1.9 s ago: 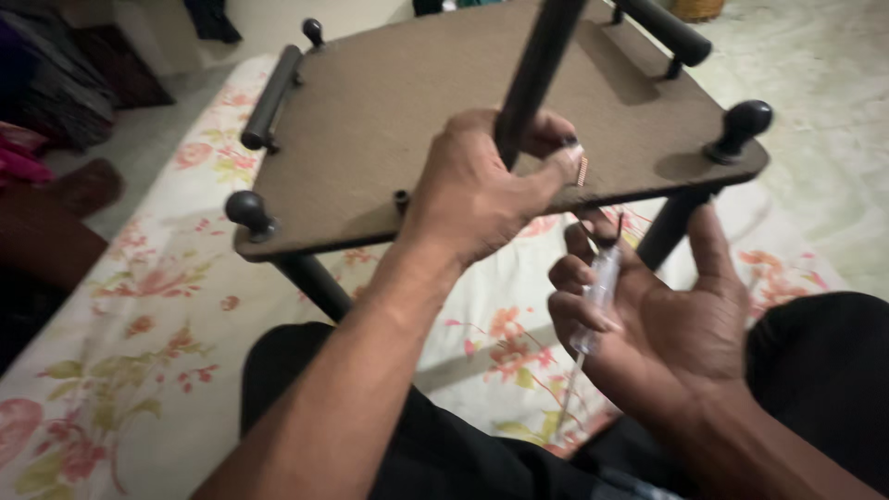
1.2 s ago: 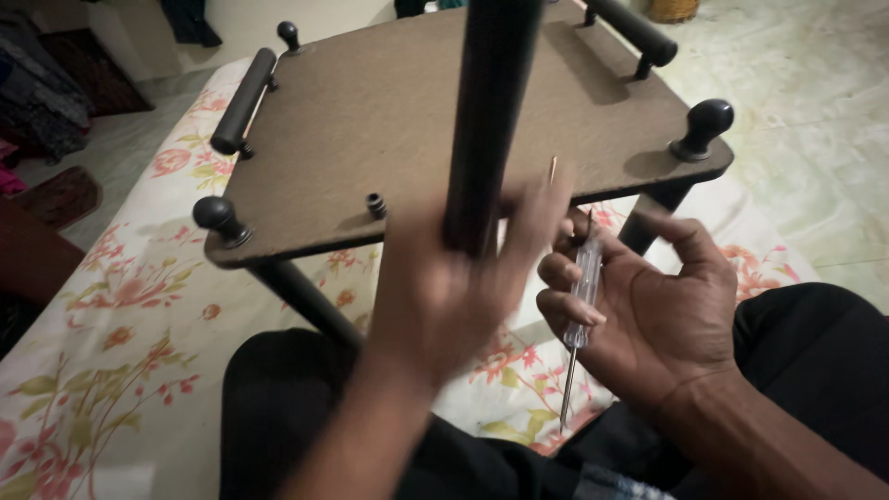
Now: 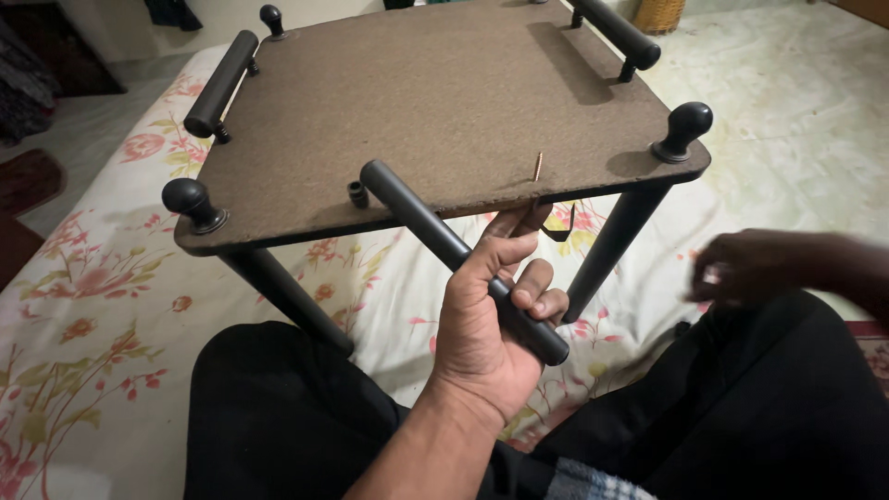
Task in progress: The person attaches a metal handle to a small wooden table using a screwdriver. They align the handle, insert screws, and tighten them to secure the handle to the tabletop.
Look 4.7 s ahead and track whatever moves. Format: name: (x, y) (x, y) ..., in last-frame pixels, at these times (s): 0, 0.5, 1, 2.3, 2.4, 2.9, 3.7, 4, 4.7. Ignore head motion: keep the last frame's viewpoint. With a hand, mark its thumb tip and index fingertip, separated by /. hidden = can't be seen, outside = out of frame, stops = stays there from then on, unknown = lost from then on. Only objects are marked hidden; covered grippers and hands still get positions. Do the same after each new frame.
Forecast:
black cylindrical handle bar: (465, 262) (463, 258) (458, 256) (460, 259) (464, 259) (455, 259) (431, 245) (482, 110) (431, 181)
clear-handled screwdriver: (714, 275) (726, 251) (740, 223) (609, 160) (622, 169) (603, 313) (600, 290) (621, 295) (611, 302)
copper-colored screw: (538, 168) (531, 162) (526, 162) hidden hidden (528, 155) (537, 153) (549, 140) (536, 153)
left hand: (523, 241)/(533, 194) (517, 235)/(531, 194) (519, 234)/(524, 191) (520, 236)/(533, 184) (522, 235)/(534, 183) (519, 242)/(510, 225) (494, 227)/(478, 260) (536, 77)/(525, 110) (485, 158)/(492, 178)
right hand: (681, 299)/(701, 297) (674, 309)/(686, 301) (678, 235)/(682, 229) (538, 184)/(552, 145) (534, 190)/(552, 147) (585, 213)/(571, 224) (608, 201)/(594, 222) (636, 195)/(595, 199) (628, 197)/(596, 207)

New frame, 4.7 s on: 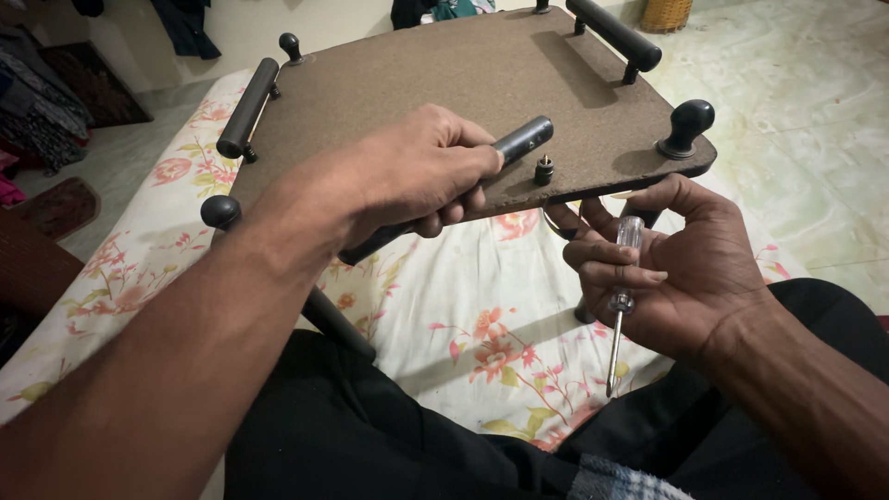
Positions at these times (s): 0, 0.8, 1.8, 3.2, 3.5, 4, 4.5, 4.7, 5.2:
black cylindrical handle bar: (447, 192) (460, 191) (465, 159) (476, 161) (479, 159) (473, 165) stops
clear-handled screwdriver: (622, 299) (623, 297) (619, 295) (526, 288) (520, 283) (514, 295) (515, 294) (521, 299) (540, 309)
left hand: (496, 168)/(504, 186) (505, 173)/(514, 169) (491, 181)/(524, 131) (498, 182)/(531, 138) (498, 184)/(535, 143) (494, 185)/(531, 139) (494, 184)/(533, 140) (494, 188)/(530, 144) (438, 208)/(472, 138)
right hand: (633, 198)/(604, 208) (632, 200)/(605, 208) (631, 196)/(590, 200) (560, 204)/(552, 211) (554, 197)/(541, 211) (552, 208)/(561, 224) (549, 209)/(560, 223) (552, 201)/(564, 221) (585, 203)/(560, 232)

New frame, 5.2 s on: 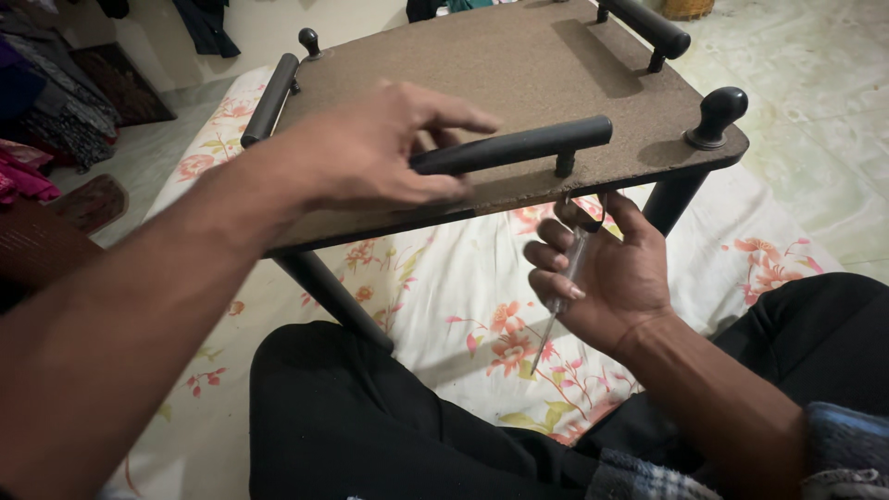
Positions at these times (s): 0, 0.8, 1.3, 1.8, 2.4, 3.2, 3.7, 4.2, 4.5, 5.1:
black cylindrical handle bar: (492, 151) (483, 149) (485, 148) (495, 157) (480, 167) (472, 139) (479, 151) (477, 157) (472, 151) (489, 152)
clear-handled screwdriver: (560, 299) (574, 362) (573, 370) (550, 303) (579, 382) (544, 411) stops
small black spacer: (397, 203) (397, 203) (397, 203) (397, 203) (397, 203) (397, 203) (397, 203) (396, 194) (395, 188) (394, 179)
copper-colored screw: hidden hidden hidden hidden hidden hidden hidden hidden (497, 261) (414, 240)
left hand: (458, 197)/(492, 126) (402, 197)/(408, 165) (403, 194)/(411, 166) (478, 200)/(477, 125) (425, 229)/(412, 152) (426, 232)/(381, 122) (425, 235)/(384, 111) (413, 205)/(413, 164) (405, 190)/(413, 152) (399, 185)/(415, 140)
right hand: (607, 193)/(581, 222) (585, 330)/(572, 320) (580, 344)/(569, 328) (588, 208)/(589, 213) (568, 330)/(570, 313) (631, 437)/(631, 396) (760, 389)/(710, 349) (670, 382)/(651, 387) (531, 275)/(514, 260) (433, 249)/(414, 243)

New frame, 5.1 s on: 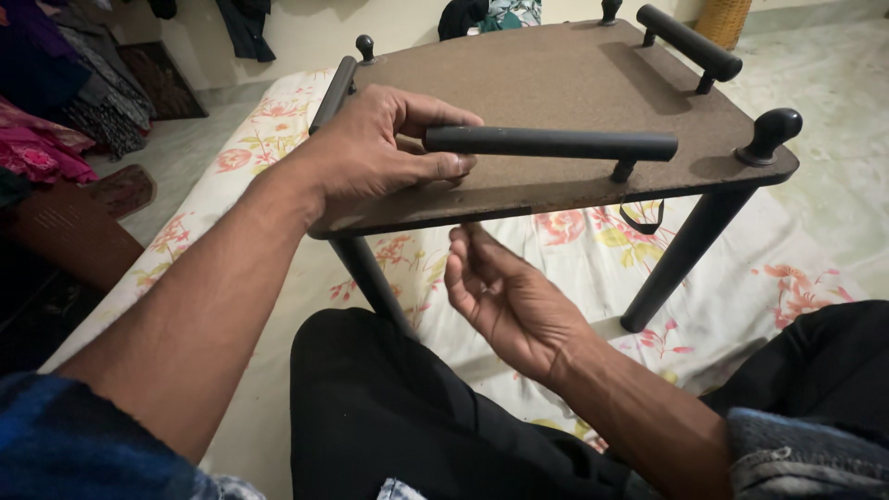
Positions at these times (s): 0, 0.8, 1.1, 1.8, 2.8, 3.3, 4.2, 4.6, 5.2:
small black spacer: (463, 161) (467, 152) (464, 153) (466, 157) (453, 160) (453, 170) (458, 181) stops
copper-colored screw: (464, 226) (462, 225) (462, 222) (461, 212) (455, 186) (456, 188) (460, 179) stops
left hand: (465, 168)/(479, 129) (463, 163)/(483, 128) (467, 165)/(484, 128) (466, 167)/(483, 129) (453, 157)/(469, 116) (457, 177)/(475, 121) (472, 202)/(472, 151) (442, 149)/(452, 123) (444, 161)/(454, 144)
right hand: (483, 235)/(463, 229) (475, 221)/(455, 224) (474, 226)/(456, 226) (469, 219)/(455, 216) (517, 222)/(496, 214) (518, 218)/(494, 213) (529, 194)/(510, 196) (524, 202)/(504, 201) (519, 210)/(505, 199)

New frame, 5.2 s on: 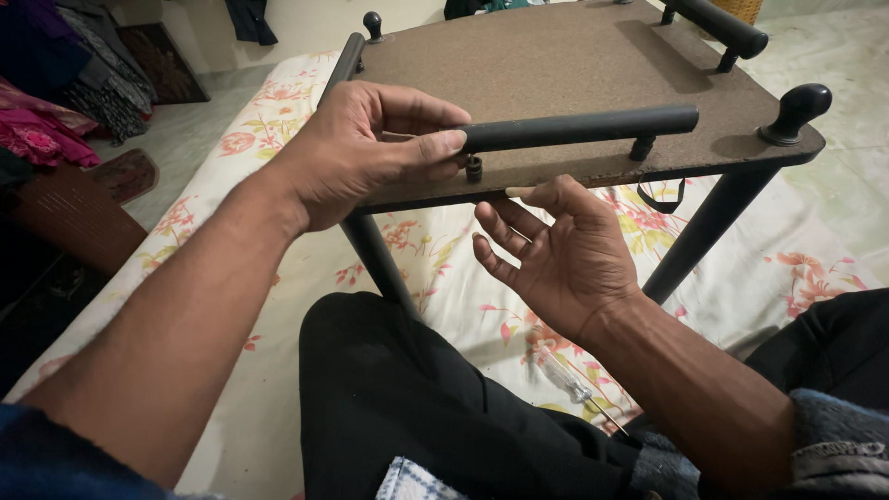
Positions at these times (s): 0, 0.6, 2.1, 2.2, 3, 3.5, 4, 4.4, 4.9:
left hand: (455, 143)/(465, 126) (456, 150)/(465, 126) (457, 125)/(465, 110) (459, 115)/(467, 103) (459, 134)/(458, 121) (466, 139)/(466, 123) (467, 140)/(467, 126) (461, 136)/(467, 124) (460, 131)/(468, 119)
right hand: (531, 195)/(516, 184) (537, 189)/(528, 191) (543, 184)/(530, 191) (543, 184)/(533, 191) (541, 185)/(529, 188) (540, 188)/(528, 186) (545, 183)/(536, 191) (540, 191)/(531, 187) (527, 195)/(509, 192)

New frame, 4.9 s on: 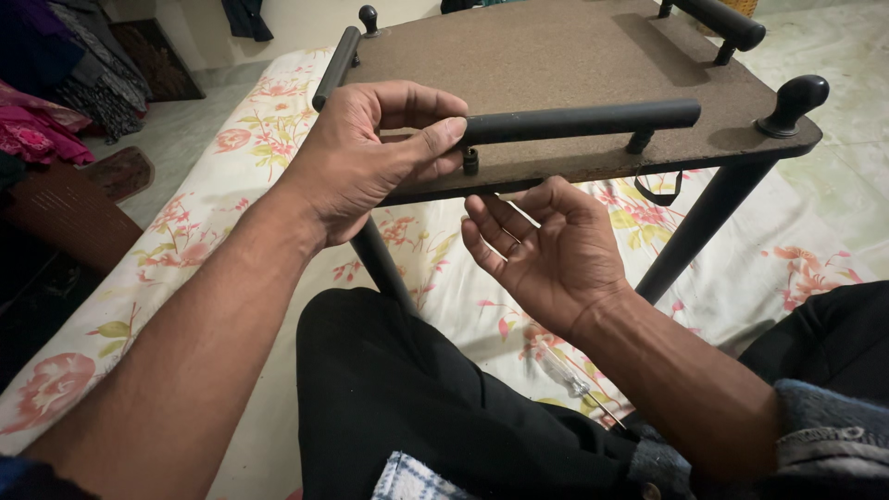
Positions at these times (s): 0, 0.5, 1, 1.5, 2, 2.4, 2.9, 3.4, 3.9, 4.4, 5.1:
left hand: (455, 127)/(462, 114) (454, 127)/(461, 116) (458, 142)/(461, 121) (460, 136)/(463, 121) (461, 149)/(464, 128) (461, 140)/(464, 132) (458, 140)/(463, 128) (468, 163)/(458, 131) (468, 159)/(461, 133) (460, 153)/(462, 126) (457, 149)/(460, 125)
right hand: (522, 191)/(504, 188) (525, 190)/(507, 187) (529, 190)/(508, 184) (527, 192)/(507, 187) (506, 206)/(500, 200) (481, 197)/(467, 196) (463, 180)/(446, 183) (466, 178)/(468, 213) (474, 191)/(461, 206) (482, 182)/(483, 223) (478, 196)/(459, 199)

